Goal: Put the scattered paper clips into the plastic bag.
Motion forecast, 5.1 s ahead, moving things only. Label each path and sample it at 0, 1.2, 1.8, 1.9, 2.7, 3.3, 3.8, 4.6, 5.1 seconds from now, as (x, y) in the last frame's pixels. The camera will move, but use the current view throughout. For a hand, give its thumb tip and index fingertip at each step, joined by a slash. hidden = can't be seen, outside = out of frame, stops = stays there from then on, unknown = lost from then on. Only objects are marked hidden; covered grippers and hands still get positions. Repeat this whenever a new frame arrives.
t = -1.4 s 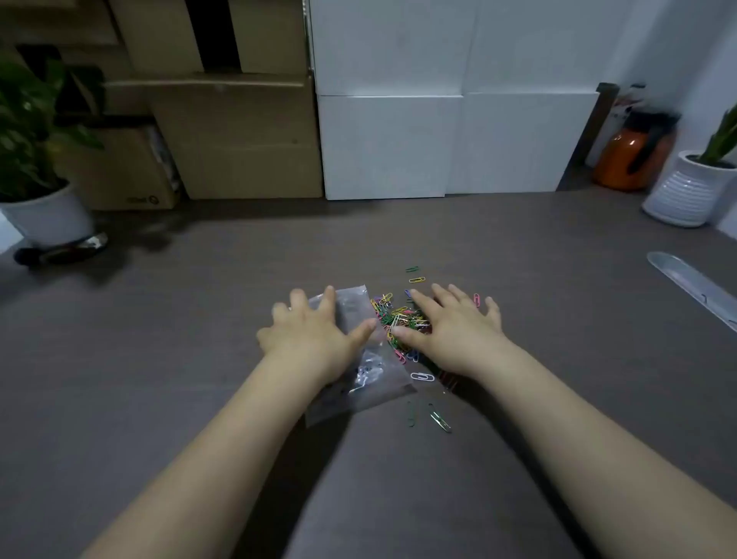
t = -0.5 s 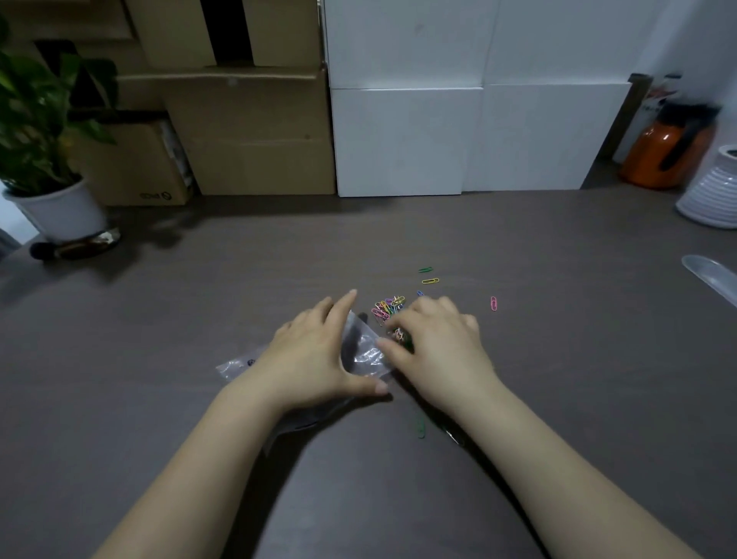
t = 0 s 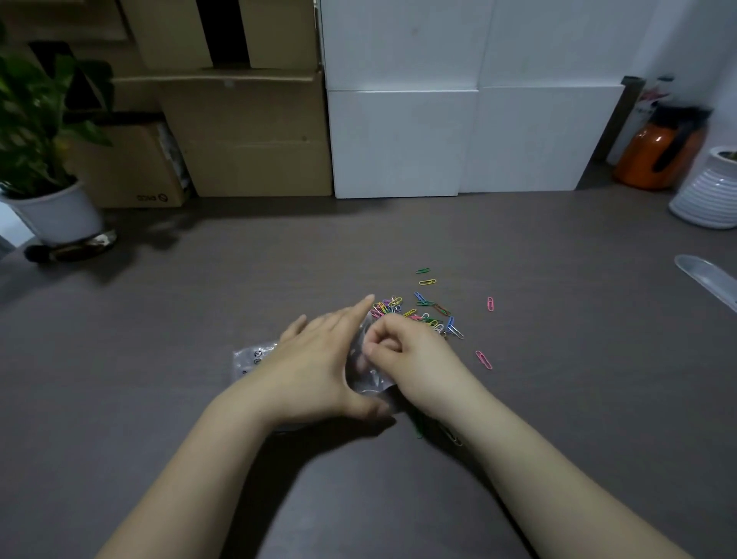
clear plastic zip bag: (359, 367) (347, 363) (349, 369) (348, 371) (343, 364) (344, 364) (344, 363) (345, 363) (342, 357)
bunch of colorful paper clips: (412, 313) (409, 337) (398, 317) (403, 319) (392, 330) (401, 335) (389, 318) (409, 337) (381, 336)
left hand: (394, 413)/(372, 291) (363, 396)/(362, 315) (372, 403)/(373, 317) (372, 407)/(378, 319) (355, 398)/(360, 310) (357, 399)/(359, 311) (353, 394)/(362, 308) (353, 392)/(360, 308) (353, 388)/(356, 305)
right hand: (368, 348)/(369, 355) (433, 314)/(437, 319) (368, 376)/(366, 381) (366, 381)/(363, 380) (391, 357)/(393, 348) (410, 330)/(404, 319) (370, 355)/(355, 345) (438, 342)/(441, 343) (384, 338)/(385, 337)

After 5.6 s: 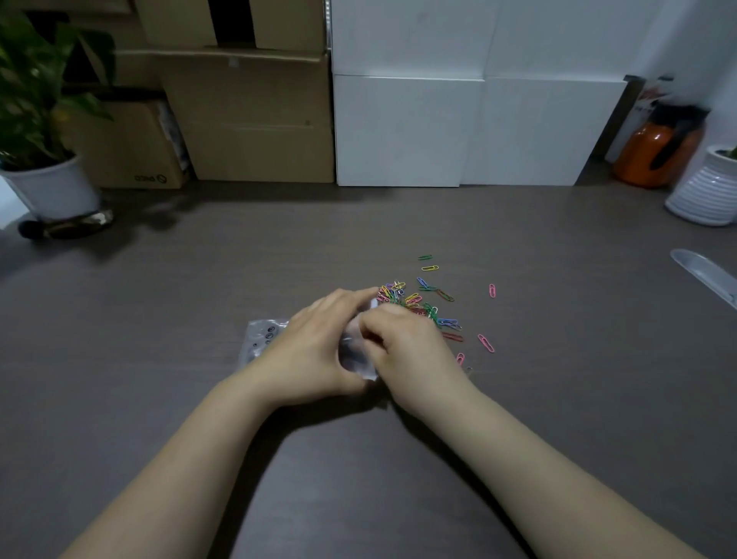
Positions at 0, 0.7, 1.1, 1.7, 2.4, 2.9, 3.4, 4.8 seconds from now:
bunch of colorful paper clips: (408, 301) (409, 317) (409, 317) (404, 317) (403, 316) (403, 317) (404, 303) (399, 319)
left hand: (372, 378)/(379, 291) (358, 363)/(360, 284) (359, 367)/(363, 284) stops
right hand: (366, 335)/(359, 338) (450, 410)/(441, 314) (423, 349)/(423, 322) (420, 341)/(422, 324) (435, 343)/(434, 334) (428, 322)/(429, 328) (344, 349)/(341, 344) (419, 326)/(415, 319)

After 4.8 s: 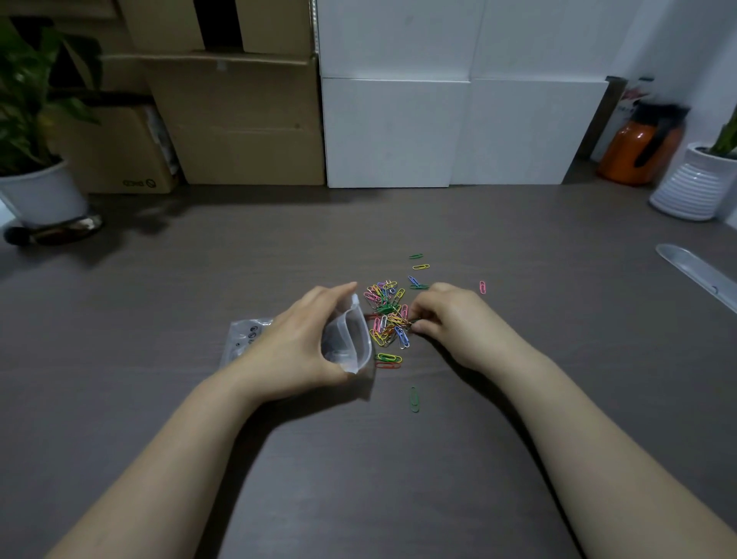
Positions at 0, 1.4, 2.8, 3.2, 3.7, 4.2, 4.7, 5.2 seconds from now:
clear plastic zip bag: (339, 339) (336, 337) (340, 340) (335, 331) (328, 325) stops
bunch of colorful paper clips: (391, 317) (386, 310) (381, 292) (385, 305) (385, 305) (377, 310) (375, 311) (379, 301)
left hand: (351, 370)/(356, 284) (350, 366)/(354, 281) (364, 369)/(365, 284) (364, 360)/(353, 276) (356, 353)/(346, 271) (354, 353)/(343, 271) (352, 350)/(334, 269) (345, 352)/(337, 272)
right hand: (411, 323)/(408, 316) (386, 333)/(388, 319) (355, 323)/(347, 316) (421, 320)/(414, 298) (400, 418)/(425, 346) (377, 330)/(383, 305) (344, 342)/(384, 318) (373, 329)/(377, 326)

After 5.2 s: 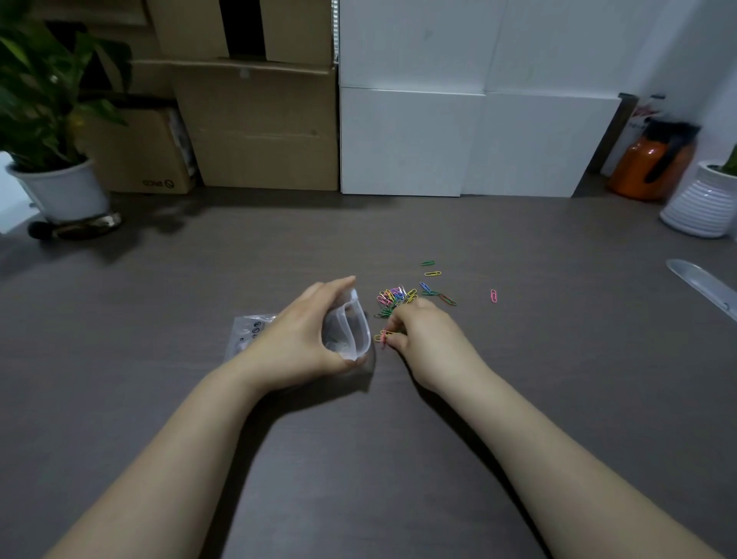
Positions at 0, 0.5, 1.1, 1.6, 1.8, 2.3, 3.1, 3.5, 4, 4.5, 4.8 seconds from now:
clear plastic zip bag: (340, 330) (345, 334) (352, 332) (348, 327) (343, 324) (335, 319) (364, 328) (354, 326) (343, 323) (344, 317) (343, 316)
bunch of colorful paper clips: (393, 305) (394, 305) (388, 300) (396, 301) (395, 300) (381, 305) (412, 309) (418, 299) (418, 299) (406, 291) (397, 289)
left hand: (358, 354)/(352, 275) (363, 361)/(363, 279) (374, 359)/(370, 279) (373, 354)/(363, 275) (366, 350)/(358, 272) (363, 345)/(354, 269) (381, 361)/(381, 276) (380, 354)/(373, 279) (353, 351)/(367, 285) (351, 343)/(363, 273) (351, 341)/(361, 270)
right hand: (386, 333)/(390, 330) (408, 308)/(403, 311) (392, 309)/(387, 297) (387, 357)/(421, 314) (381, 337)/(409, 295) (392, 314)/(397, 309) (406, 281)/(408, 284) (366, 331)/(363, 343) (424, 388)/(441, 298) (407, 334)/(430, 269) (402, 312)/(427, 257)

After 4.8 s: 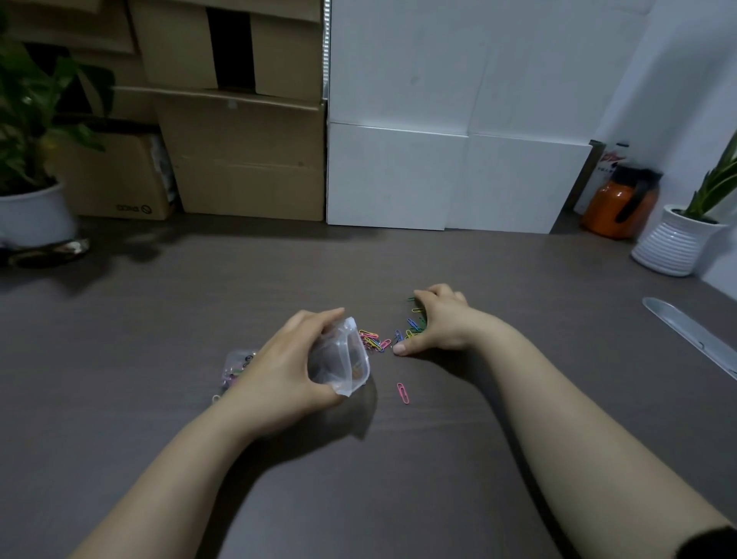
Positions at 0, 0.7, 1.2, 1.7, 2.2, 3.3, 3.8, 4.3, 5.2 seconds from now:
clear plastic zip bag: (329, 360) (326, 359) (328, 362) (329, 365) (325, 370) (313, 344) (314, 344) (325, 356) (323, 360)
bunch of colorful paper clips: (391, 339) (384, 353) (383, 358) (389, 357) (360, 354) (375, 357) (375, 354) (399, 332) hidden
left hand: (338, 388)/(350, 310) (336, 388)/(347, 312) (336, 392)/(346, 315) (338, 395)/(350, 318) (352, 400)/(352, 318) (350, 372)/(340, 300) (348, 368)/(341, 300) (351, 382)/(349, 311) (339, 387)/(350, 314)
right hand: (390, 352)/(415, 293) (396, 363)/(395, 348) (389, 369)/(392, 361) (413, 351)/(412, 350) (351, 346)/(348, 343) (350, 388)/(387, 347) (375, 349)/(381, 346) (398, 327)/(398, 333) (353, 360)/(335, 355)

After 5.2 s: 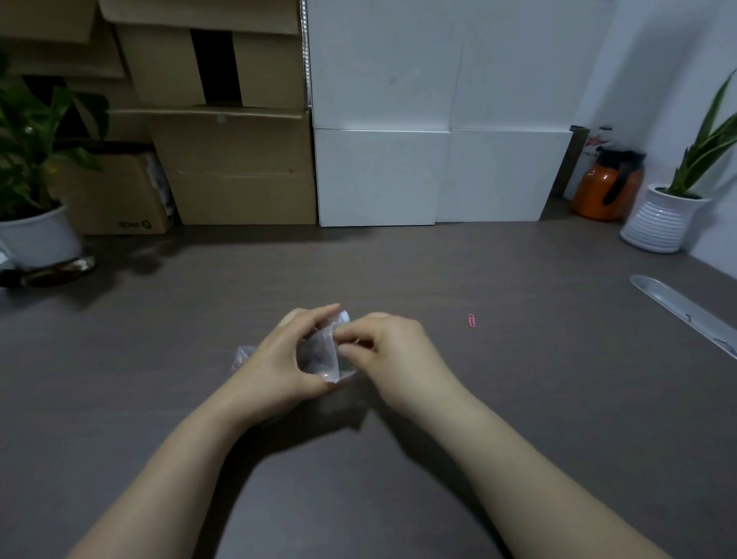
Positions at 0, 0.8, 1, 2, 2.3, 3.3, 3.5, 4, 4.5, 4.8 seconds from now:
clear plastic zip bag: (316, 352) (295, 332) (297, 333) (304, 340) (310, 348) (295, 328) stops
bunch of colorful paper clips: hidden (376, 352) (341, 351) (356, 349) (364, 350) (353, 347) (353, 347) (351, 346) (336, 353) (337, 353)
left hand: (333, 376)/(339, 307) (321, 350)/(310, 291) (319, 349)/(310, 291) (321, 363)/(318, 298) (321, 372)/(326, 304) (329, 346)/(320, 293) (326, 346)/(316, 293) (330, 343)/(312, 293) stops
right hand: (342, 349)/(325, 345) (389, 341)/(367, 330) (366, 347)/(332, 346) (364, 357)/(367, 355) (374, 342)/(375, 350) (385, 367)/(396, 364) (378, 370)/(381, 367) (336, 366)/(359, 334) (345, 347)/(347, 349) (353, 347)/(359, 347)

